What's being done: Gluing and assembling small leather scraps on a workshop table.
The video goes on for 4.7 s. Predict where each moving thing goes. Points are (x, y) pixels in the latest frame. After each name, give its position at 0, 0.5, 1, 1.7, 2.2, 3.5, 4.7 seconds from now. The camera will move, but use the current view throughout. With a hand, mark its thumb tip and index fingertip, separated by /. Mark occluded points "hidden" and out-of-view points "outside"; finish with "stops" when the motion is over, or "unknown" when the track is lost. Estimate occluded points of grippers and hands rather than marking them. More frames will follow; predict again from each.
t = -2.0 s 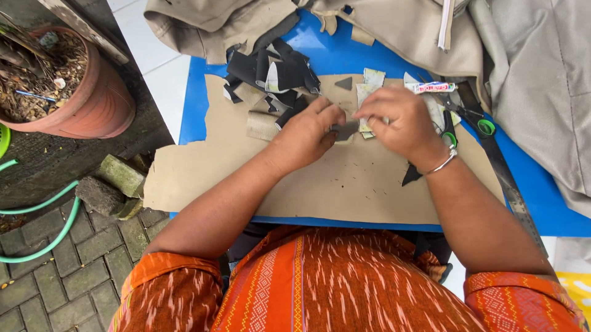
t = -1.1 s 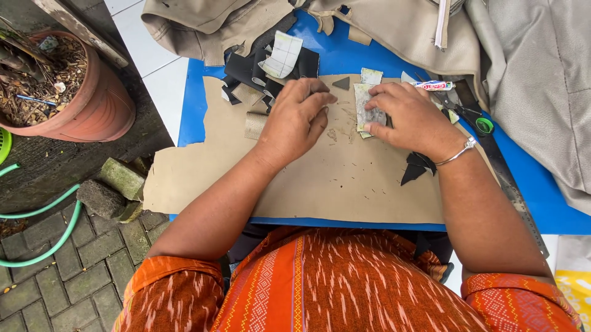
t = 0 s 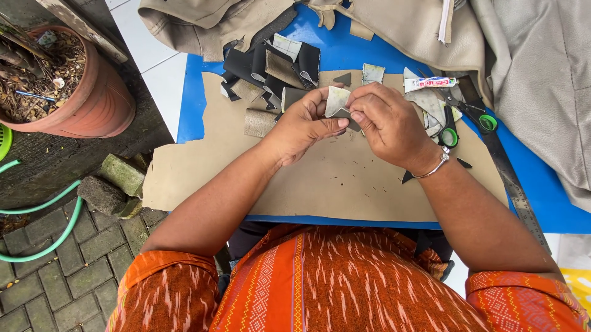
gray leather piece: (339, 104) (341, 105) (345, 112) (340, 120) (342, 105) (318, 78) (327, 84)
left hand: (347, 124)/(341, 89) (343, 105)/(345, 99) (343, 113)/(344, 111) (341, 106)/(342, 104) (341, 113)/(335, 109) (312, 83)/(314, 68) (323, 97)/(312, 70)
right hand: (353, 109)/(353, 113) (354, 106)/(363, 103) (352, 107)/(355, 105) (347, 118)/(353, 127) (346, 122)/(344, 123) (332, 92)/(340, 56) (352, 93)/(340, 91)

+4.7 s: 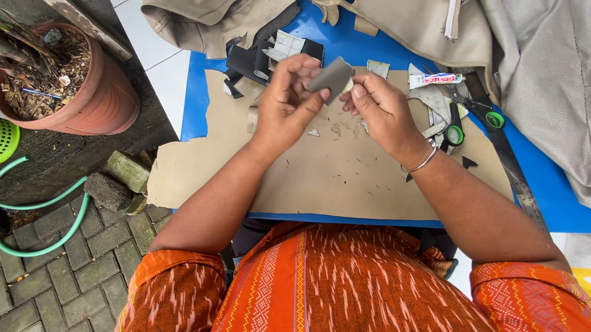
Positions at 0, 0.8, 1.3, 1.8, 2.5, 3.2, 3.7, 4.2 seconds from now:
white glue tube: (436, 79) (436, 79) (436, 79) (423, 79) (341, 123) (331, 133) (337, 134) (345, 134)
gray leather piece: (331, 80) (265, 48) (270, 47) stops
black leather piece with white grid backing: hidden hidden (349, 120) (341, 125) (332, 123) stops
curved leather piece with pale backing: (288, 45) (305, 89) (307, 85) stops
left hand: (326, 94)/(315, 66) (263, 57)/(249, 28) (346, 133)/(348, 123) (332, 135)/(344, 115) (323, 130)/(340, 114) (328, 131)/(341, 116) (327, 142)/(338, 111) (325, 143)/(337, 110)
right hand: (355, 89)/(344, 88) (307, 83)/(302, 47) (430, 103)/(410, 97) (448, 84)/(432, 60) (335, 127)/(334, 121) (329, 134)/(326, 131) (336, 136)/(333, 131) (345, 135)/(339, 133)

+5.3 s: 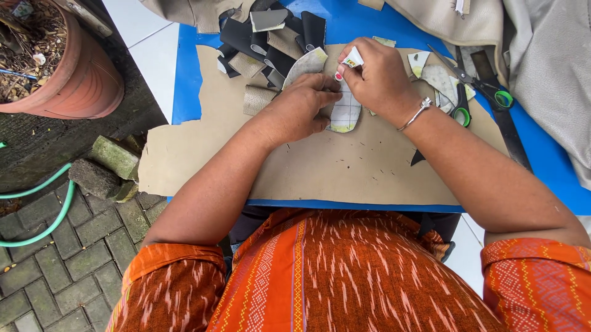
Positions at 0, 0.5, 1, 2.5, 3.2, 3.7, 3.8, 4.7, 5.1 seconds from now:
white glue tube: (349, 62) (349, 62) (347, 61) (370, 60) (440, 39) (437, 50) stops
black leather piece with white grid backing: (345, 108) (345, 108) (345, 108) (345, 108) (345, 108) (345, 108) (345, 108) (357, 89) (346, 69)
left hand: (326, 127)/(341, 97) (326, 126)/(341, 96) (327, 124)/(341, 95) (326, 124)/(341, 94) (327, 123)/(342, 95) (327, 124)/(342, 95) (327, 123)/(341, 96) (342, 92)/(351, 70) (330, 76)/(334, 58)
right hand: (342, 67)/(344, 61) (341, 66)/(345, 60) (339, 67)/(341, 60) (362, 66)/(366, 61) (432, 48)/(453, 16) (366, 83)/(372, 62) (359, 95)/(366, 67) (369, 79)/(378, 53) (358, 92)/(355, 81)

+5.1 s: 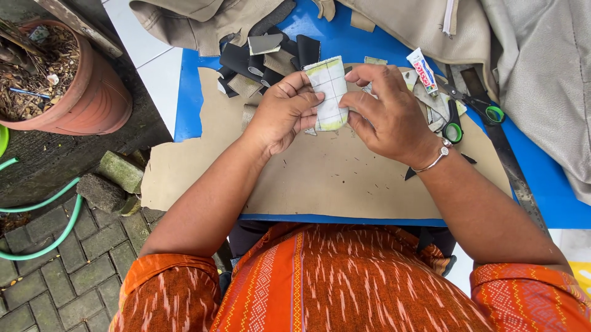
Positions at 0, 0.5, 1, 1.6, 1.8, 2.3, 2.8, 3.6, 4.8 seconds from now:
white glue tube: (423, 72) (423, 72) (423, 72) (423, 72) (423, 72) (423, 72) (423, 72) (423, 72) (384, 49)
black leather piece with white grid backing: (328, 93) (340, 89) (339, 98) (340, 108) (342, 105) (342, 105) (334, 93) (269, 37) (266, 42)
left hand: (323, 95)/(327, 78) (339, 109)/(344, 90) (336, 103)/(337, 108) (335, 101)/(337, 99) (343, 114)/(336, 95) (344, 123)/(337, 99) (341, 107)/(335, 90) (297, 82)/(314, 54) (366, 141)/(369, 111)
right hand: (350, 109)/(346, 100) (352, 97)/(361, 95) (350, 97)/(357, 76) (347, 101)/(351, 102) (352, 97)/(354, 100) (352, 96)/(355, 96) (346, 112)/(352, 76) (387, 104)/(357, 91) (375, 60)/(386, 54)

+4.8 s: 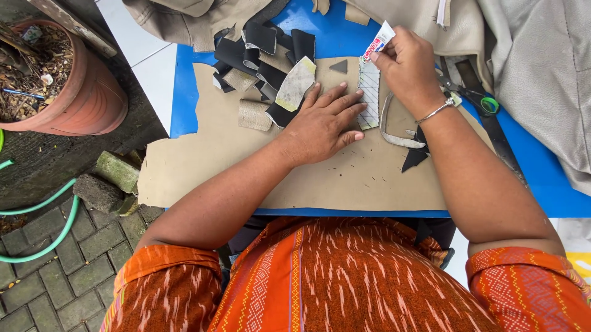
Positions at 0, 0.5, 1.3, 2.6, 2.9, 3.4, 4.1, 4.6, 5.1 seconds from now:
white glue tube: (378, 42) (390, 41) (386, 42) (372, 111) (426, 62) (423, 53) stops
black leather strip with diagonally lined backing: (368, 92) (368, 92) (368, 92) (368, 92) (368, 92) (368, 92) (362, 76) (333, 82) (339, 79)
thin curled leather offcut: (391, 137) (391, 137) (391, 137) (391, 137) (391, 137) (391, 137) (375, 138) stops
left hand: (362, 135)/(365, 105) (362, 136)/(364, 104) (362, 137)/(365, 103) (349, 126)/(361, 102) (349, 127)/(361, 104) (350, 130)/(359, 105) (348, 106)/(343, 84) (322, 81)/(326, 75) (327, 92)/(333, 81)
right hand: (370, 54)/(381, 48) (384, 53)/(397, 47) (376, 53)/(386, 46) (371, 118)/(379, 110) (419, 72)/(419, 61) (393, 76)/(398, 74) (365, 85)/(372, 76) (364, 87)/(349, 68) (353, 86)/(356, 91)

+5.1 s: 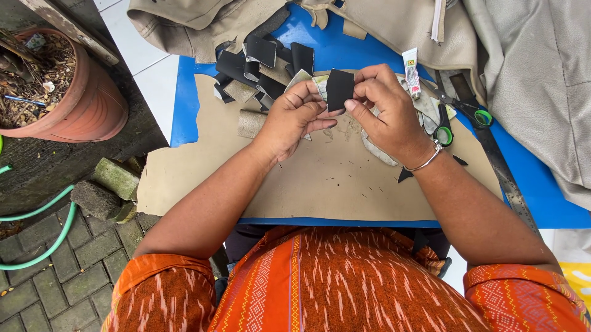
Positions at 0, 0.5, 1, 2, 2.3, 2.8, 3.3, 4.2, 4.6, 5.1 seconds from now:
black leather strip with diagonally lined backing: (337, 90) (337, 91) (339, 98) (342, 112) (343, 110) (345, 117) (354, 115) (353, 93) (351, 95) (349, 103)
left hand: (326, 102)/(332, 91) (337, 107)/(337, 92) (334, 102)/(338, 99) (342, 120)/(337, 108) (338, 116)/(333, 108) (328, 115)/(345, 109) (344, 117)/(356, 111) (341, 107)/(336, 76) (342, 107)/(337, 80) (349, 102)/(346, 91)
right hand: (350, 97)/(354, 101) (348, 98)/(357, 104) (349, 97)/(358, 93) (349, 97)/(355, 100) (350, 96)/(353, 99) (395, 100)/(387, 95) (365, 99)/(357, 92) (368, 94)/(365, 78) (365, 98)/(364, 77) (360, 107)/(360, 78)

